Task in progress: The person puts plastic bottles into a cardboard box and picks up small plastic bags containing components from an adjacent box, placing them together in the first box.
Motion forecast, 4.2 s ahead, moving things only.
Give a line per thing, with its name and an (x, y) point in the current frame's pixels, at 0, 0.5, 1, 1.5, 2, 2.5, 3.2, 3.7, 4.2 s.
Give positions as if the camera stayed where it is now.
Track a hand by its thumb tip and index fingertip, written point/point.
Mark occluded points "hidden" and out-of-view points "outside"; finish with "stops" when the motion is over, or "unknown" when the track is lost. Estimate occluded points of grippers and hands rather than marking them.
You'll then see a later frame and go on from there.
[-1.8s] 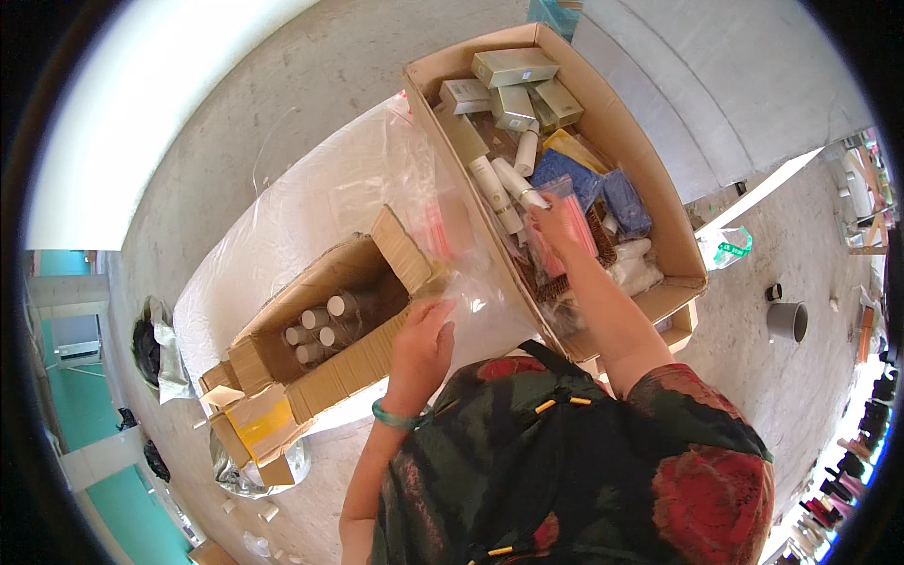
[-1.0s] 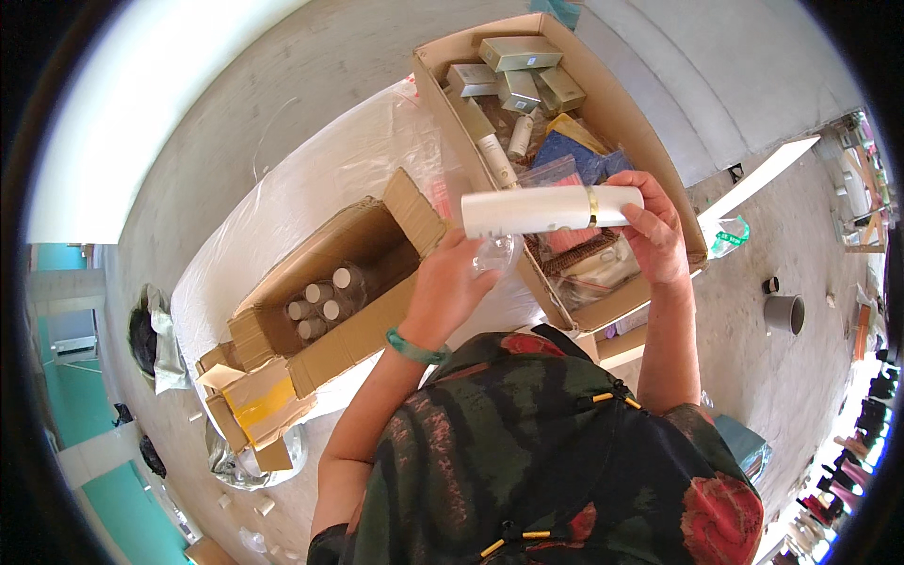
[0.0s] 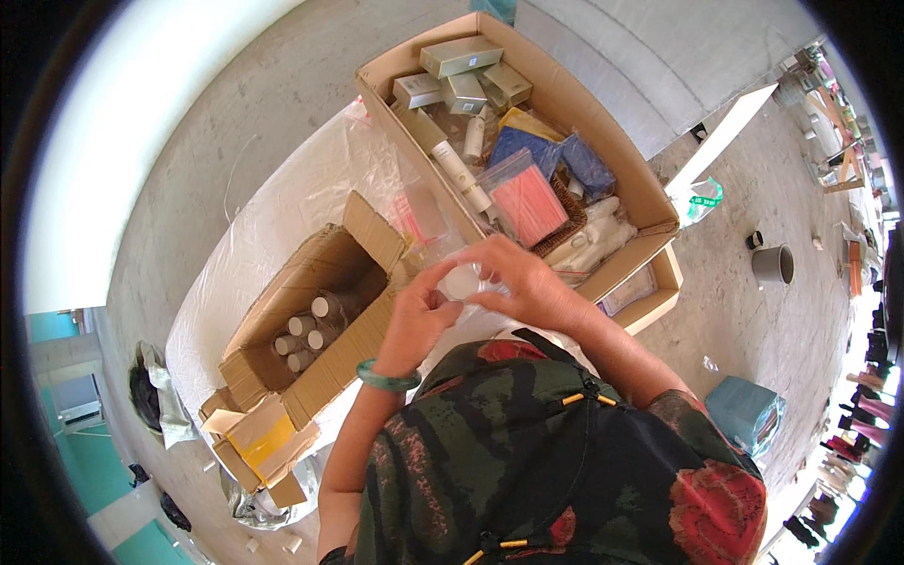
clear plastic bag: (452, 290) (438, 302) (444, 293) (452, 287) (445, 293) (450, 296) (455, 298) (448, 303) (447, 303)
bunch of zip bags with pink strips: (525, 199) (524, 201) (537, 189) (569, 171) (598, 151) (532, 199) stops
left hand: (458, 307)/(457, 267) (446, 324)/(441, 278) (449, 313)/(442, 273) (452, 308)/(451, 269) (445, 313)/(443, 275) (446, 317)/(447, 279) (450, 317)/(452, 279) (445, 321)/(444, 282) (443, 322)/(444, 284)
right hand: (476, 299)/(465, 261) (544, 218)/(561, 202) (561, 198)/(558, 195) (575, 180)/(550, 188) (609, 172)/(603, 163) (550, 214)/(554, 199) (594, 266)/(587, 251) (598, 260)/(596, 255) (609, 249)/(609, 242)

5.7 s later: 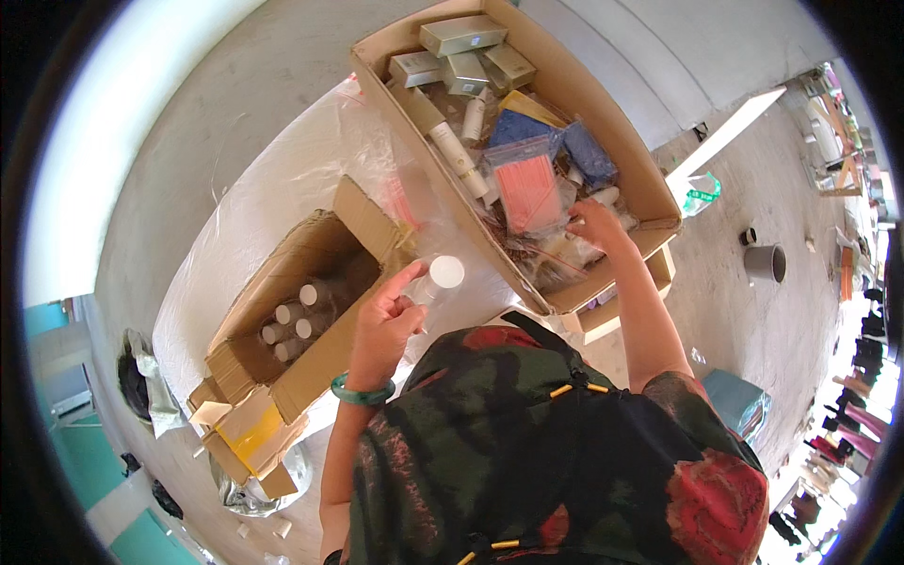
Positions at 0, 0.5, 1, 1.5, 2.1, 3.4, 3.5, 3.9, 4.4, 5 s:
white cosmetic bottle with gold band: (435, 281) (443, 277) (394, 256) (250, 285) (315, 284) (350, 313) (349, 311) (323, 323) stops
clear plastic bag: (427, 290) (435, 283) (389, 304) (250, 316) (313, 289) (353, 314) (352, 313) (326, 324) (329, 320) (332, 315)
left hand: (421, 309)/(421, 266) (434, 305)/(435, 258) (415, 351)/(334, 255) (268, 306)/(234, 274) (300, 316)/(300, 305) (296, 311)/(299, 300) (286, 317)/(289, 306) (262, 339)/(261, 327) (303, 314)/(302, 303) (383, 302)/(384, 289)
right hand: (570, 230)/(570, 215) (455, 293)/(437, 247) (392, 288)/(378, 219) (255, 325)/(236, 253) (321, 291)/(304, 263) (358, 321)/(337, 308) (355, 315)/(340, 303) (327, 312)/(316, 301) (503, 107)/(499, 95) (465, 171)/(468, 157)

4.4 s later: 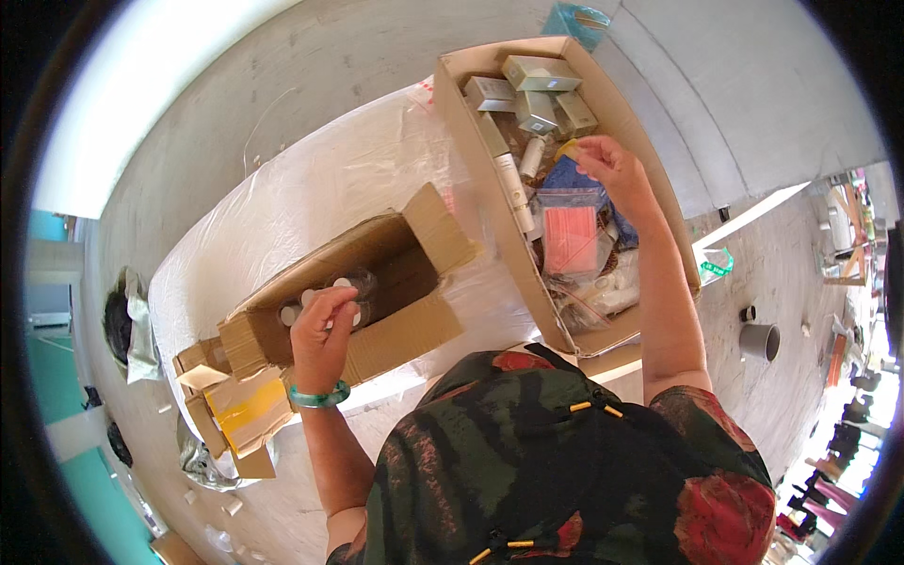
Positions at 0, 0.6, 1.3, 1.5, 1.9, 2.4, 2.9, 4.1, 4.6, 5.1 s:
clear plastic bag: hidden hidden hidden hidden (443, 180) (435, 127) (433, 139) (478, 230) (490, 248) (503, 267)
left hand: (349, 306)/(351, 294) (436, 313)/(439, 301) (419, 345)/(420, 332) (417, 346)/(415, 330) (407, 356)/(373, 315) (377, 331)/(358, 305) (421, 225)/(427, 203) (467, 245)/(464, 251) (479, 269)/(478, 260) (477, 283)/(484, 265)
right hand: (579, 160)/(576, 147) (514, 205)/(519, 193) (453, 228)/(464, 214) (450, 235)/(453, 219) (434, 215)/(434, 200) (451, 164)/(442, 153) (529, 160)/(495, 140) (503, 237)/(499, 242) (517, 274)/(497, 260) (533, 266)/(526, 248)

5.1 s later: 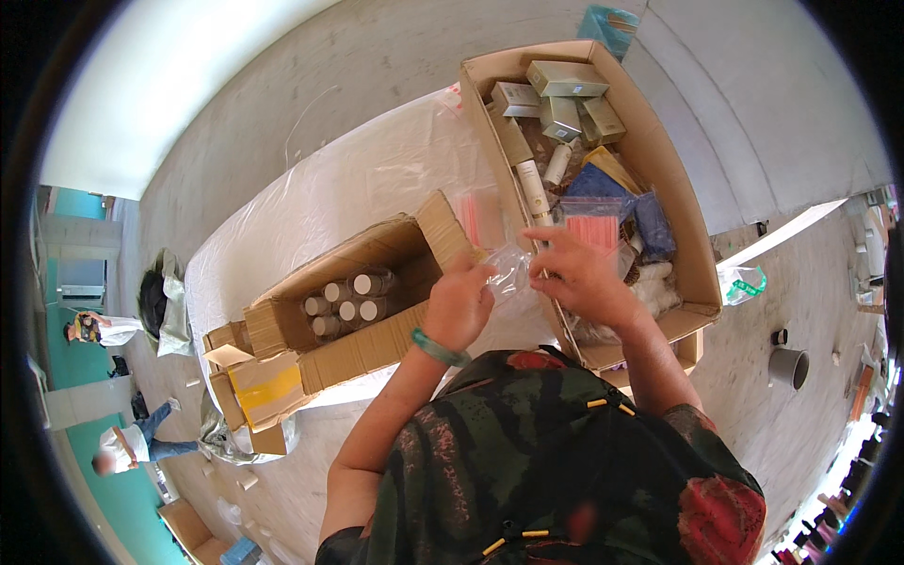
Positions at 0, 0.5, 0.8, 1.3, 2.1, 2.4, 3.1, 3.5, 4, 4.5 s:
white cosmetic bottle with gold band: (535, 195) (535, 195) (534, 201) (577, 209) (545, 314) (527, 326) hidden hidden hidden (467, 318)
clear plastic bag: (510, 274) (487, 270) (503, 275) (504, 252) (512, 258) (535, 282) (473, 338) (478, 329) (484, 316) (491, 301)
white bottle cap: (543, 225) (543, 225) (543, 228) (629, 240) (606, 297) (551, 313) (522, 304) (498, 304) stops
left hand: (484, 288)/(492, 270) (499, 307)/(485, 280) (511, 311)/(489, 279) (506, 295)/(502, 258) (513, 295)/(508, 259) (534, 298)/(536, 257) (459, 354)/(441, 334) (474, 360)/(459, 350) (472, 336)/(475, 339) (468, 306)/(468, 311)
right hand: (540, 275)/(534, 256) (539, 230)/(548, 213) (540, 237)/(547, 226) (634, 235)/(619, 211) (616, 287)/(609, 252) (571, 291)/(570, 253) (545, 300)/(543, 273) (531, 307)/(531, 285) (528, 302)/(525, 277) (531, 305)/(520, 277)

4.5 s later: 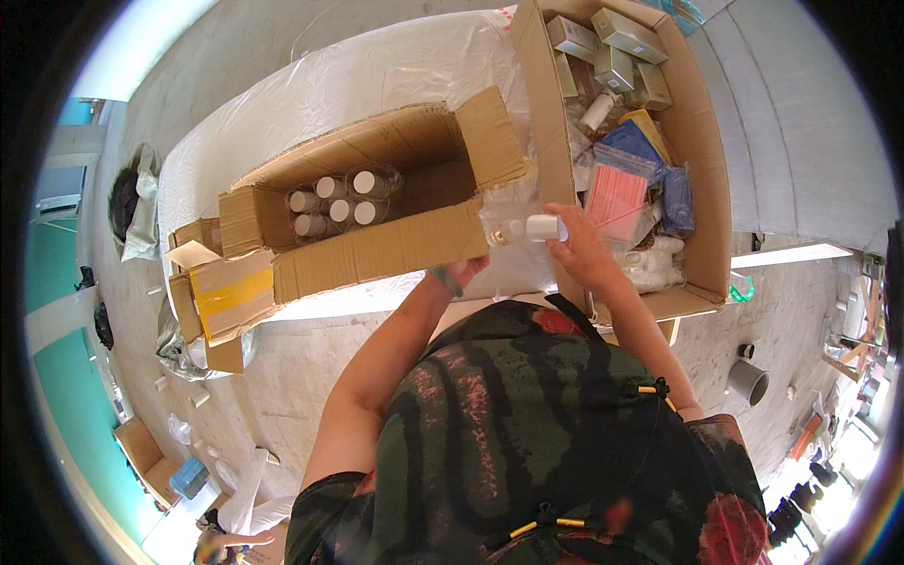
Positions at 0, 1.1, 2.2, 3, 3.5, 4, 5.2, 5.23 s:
white cosmetic bottle with gold band: (496, 237) (525, 238) (573, 253) (610, 228) (552, 202) (561, 185) (537, 256) (540, 256)
clear plastic bag: (501, 230) (512, 236) (557, 248) (585, 216) (554, 210) (556, 198) (539, 277) (541, 279)
white bottle cap: (545, 227) (542, 230) (584, 257) (621, 222) (531, 189) (546, 167) (525, 225) (527, 226)
left hand: (475, 229)/(474, 236) (493, 219)/(497, 238) (547, 215)/(551, 240) (579, 188)/(582, 213) (534, 169)/(535, 137) (533, 189)/(525, 121) (526, 261)/(537, 202) (525, 259)/(535, 202)
right hand: (553, 241)/(549, 209) (536, 248)/(546, 205) (575, 271)/(598, 228) (568, 254)/(611, 192) (532, 244)/(584, 141) (536, 230)/(573, 139) (558, 246)/(550, 227) (557, 244)/(551, 230)

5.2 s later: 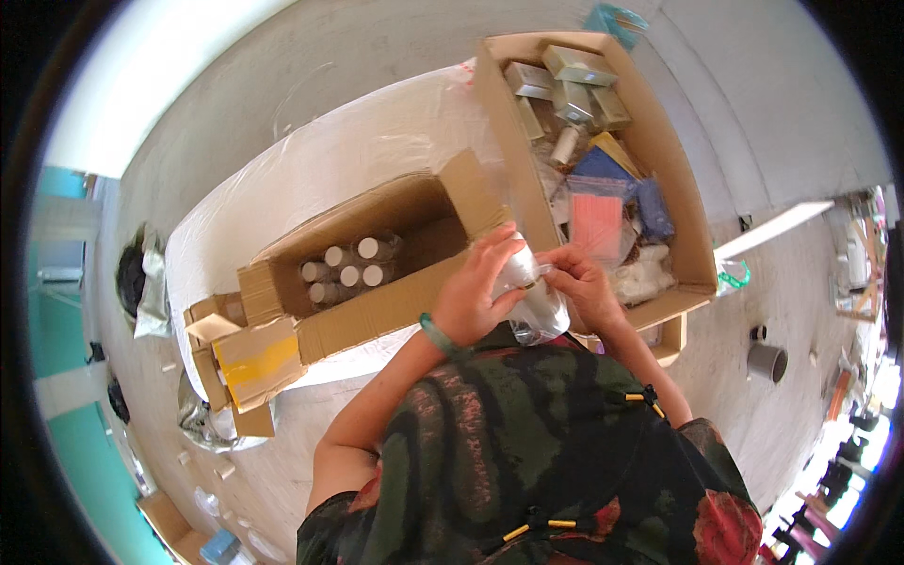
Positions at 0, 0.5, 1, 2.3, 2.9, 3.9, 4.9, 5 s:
white cosmetic bottle with gold band: (533, 288) (507, 256) (370, 220) (398, 233) stops
white cosmetic bottle with gold band: (565, 145) (565, 145) (565, 145) (565, 145) (565, 145) (554, 151) (576, 197) (554, 206)
clear plastic bag: (537, 308) (521, 286) (380, 244) (403, 237) (407, 230) (407, 230) hidden hidden
white bottle cap: (517, 264) (477, 227) (350, 198) hidden (394, 227) stops
left hand: (519, 292)/(519, 242) (500, 283)/(457, 173) (358, 225)/(341, 180) (390, 243)/(399, 235) (375, 256)/(377, 236) (432, 290)/(434, 272) (462, 252)/(472, 215) (499, 259)/(500, 205)
right hand: (546, 275)/(539, 263) (513, 234)/(524, 219) (378, 194)/(376, 174) (575, 216)/(572, 206) (583, 212)/(580, 204) (554, 155)/(575, 144) (556, 254)/(569, 208) (533, 280)/(555, 220)

